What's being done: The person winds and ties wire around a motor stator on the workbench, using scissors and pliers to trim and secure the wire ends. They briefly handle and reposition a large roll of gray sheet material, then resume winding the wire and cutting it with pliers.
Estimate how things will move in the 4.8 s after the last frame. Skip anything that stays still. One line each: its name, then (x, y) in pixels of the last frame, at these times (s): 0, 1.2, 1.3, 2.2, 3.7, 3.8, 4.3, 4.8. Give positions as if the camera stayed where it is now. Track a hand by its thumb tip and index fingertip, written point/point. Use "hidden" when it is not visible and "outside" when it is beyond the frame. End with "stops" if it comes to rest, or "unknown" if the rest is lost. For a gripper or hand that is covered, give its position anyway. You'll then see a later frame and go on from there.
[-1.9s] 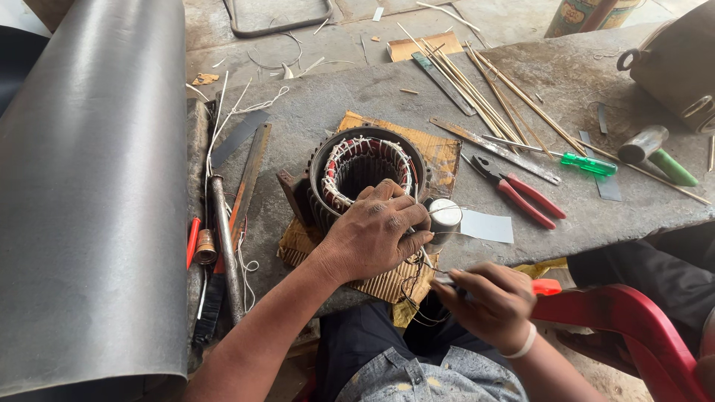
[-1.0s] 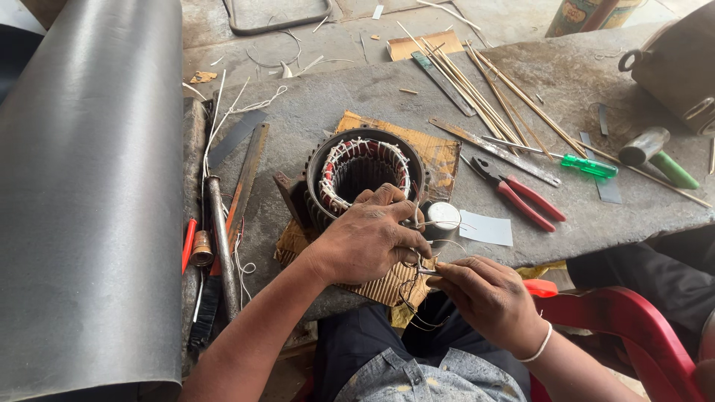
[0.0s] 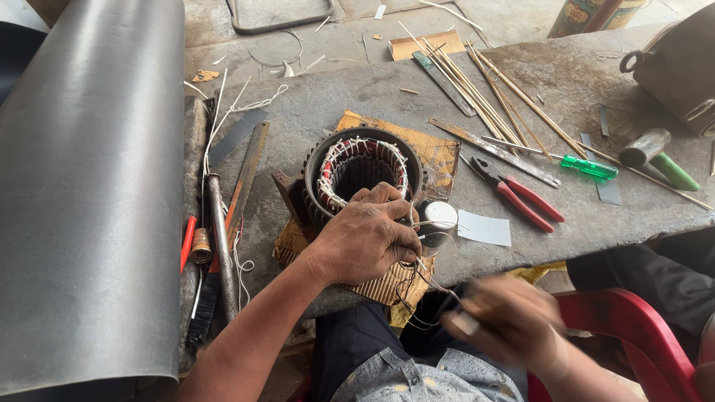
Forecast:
red-handled scissors: (480, 313) (451, 280) (442, 277) (508, 256) (431, 292) (433, 291) (432, 308) (422, 311)
thin motor lead wires: (418, 268) (410, 258) (409, 258) (411, 266) (405, 254) (406, 254) (404, 254) (410, 257)
left hand: (418, 264)/(414, 252) (412, 261)/(408, 246) (411, 262)/(408, 247) (411, 266)/(412, 255) (407, 256)/(398, 237) (406, 258)/(399, 238) (400, 256)/(397, 238) (402, 261)/(402, 244)
right hand: (453, 319)/(472, 291) (418, 280)/(441, 265) (411, 271)/(433, 262) (426, 295)/(423, 281) (427, 277)/(430, 248) (433, 272)/(434, 249) (434, 290)/(436, 255) (427, 274)/(419, 257)

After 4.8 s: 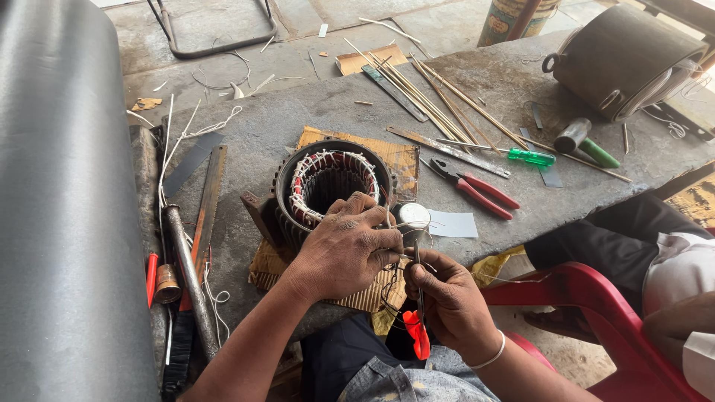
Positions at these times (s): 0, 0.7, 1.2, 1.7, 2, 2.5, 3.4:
red-handled scissors: (420, 307) (500, 217) (493, 210) (502, 214) (498, 290) (412, 302) (480, 299)
right hand: (419, 271)/(409, 257) (436, 279)/(418, 253) (436, 279)/(412, 254) (449, 284)/(429, 271) (497, 264)/(490, 248) (409, 266)/(422, 243) (449, 304)/(454, 280)

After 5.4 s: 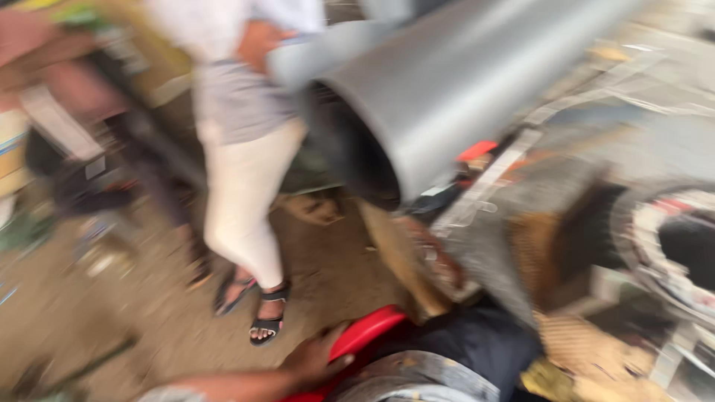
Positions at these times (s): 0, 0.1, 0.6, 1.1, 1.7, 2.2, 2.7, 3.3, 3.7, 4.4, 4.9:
thin motor lead wires: hidden (629, 374) (629, 374) (629, 374) (629, 374) (629, 374) (629, 374) (594, 368) (608, 395) outside (588, 396)
left hand: (350, 359)/(346, 319) (355, 339)/(344, 306) unknown

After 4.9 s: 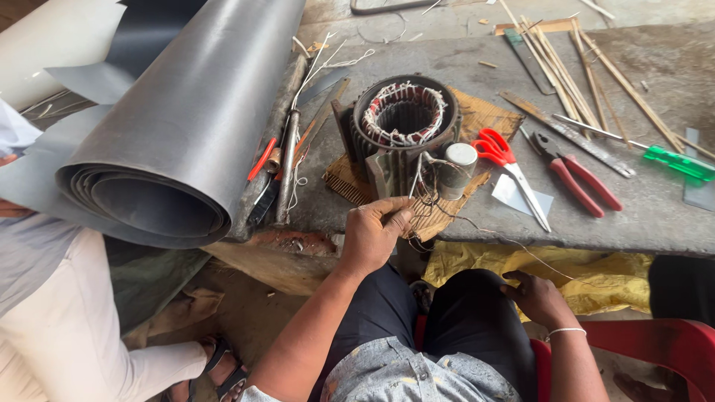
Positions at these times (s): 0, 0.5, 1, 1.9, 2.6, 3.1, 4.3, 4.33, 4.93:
large roll of gray sheet: (199, 109) (199, 109) (199, 109) (196, 105) (192, 173) (189, 186) (213, 210) (206, 209) (271, 194)
left hand: (410, 210)/(411, 202) (371, 198)/(376, 191) (443, 206)/(453, 191) (126, 199)/(119, 198) (83, 269)/(49, 259) (183, 294)/(98, 292) (212, 347)/(197, 318) (209, 357)/(191, 321) (142, 187)/(146, 193)
right hand: (501, 287)/(509, 274) (500, 289)/(507, 274) (501, 285)/(509, 271) (482, 271)/(485, 258) (323, 347)/(343, 262) (259, 252)/(217, 236) (284, 275)/(236, 244) (296, 268)/(244, 241) (397, 241)/(407, 218)

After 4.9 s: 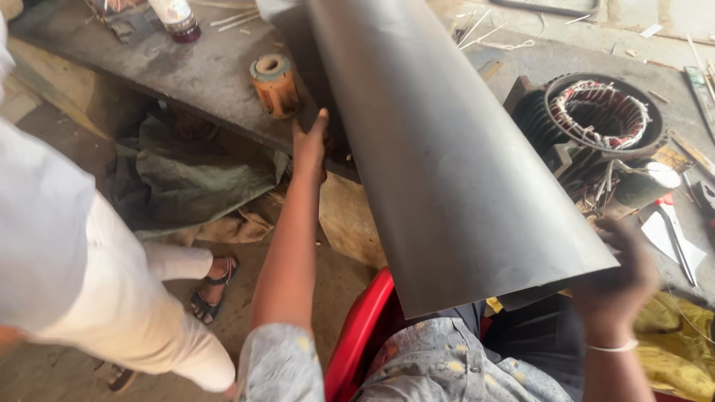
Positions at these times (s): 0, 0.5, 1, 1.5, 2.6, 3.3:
large roll of gray sheet: (436, 151) (444, 147) (521, 155) (387, 80) (223, 170) (236, 166)
left hand: (324, 101)/(308, 109) (354, 82)/(368, 80) (290, 57)/(299, 31) (152, 214)/(142, 183) (191, 214)/(195, 200) (172, 237)/(168, 226)
right hand: (580, 239)/(607, 221) (581, 242)/(588, 235) (661, 206)/(661, 188) (579, 94)/(564, 73) (209, 127)/(229, 83) (255, 164)/(220, 92)

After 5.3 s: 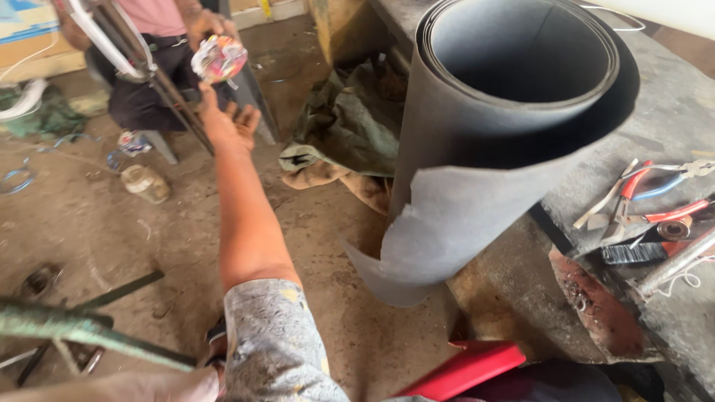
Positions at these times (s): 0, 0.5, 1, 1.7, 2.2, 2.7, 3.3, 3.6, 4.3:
crumpled colorful paper packet: (219, 59) (211, 68) (266, 139) (638, 185) (649, 199) (661, 219) stops
left hand: (193, 65)/(203, 84) (205, 58)/(187, 57) (247, 157)/(240, 123) (637, 171)/(594, 144) (667, 187)/(635, 140) outside outside outside outside

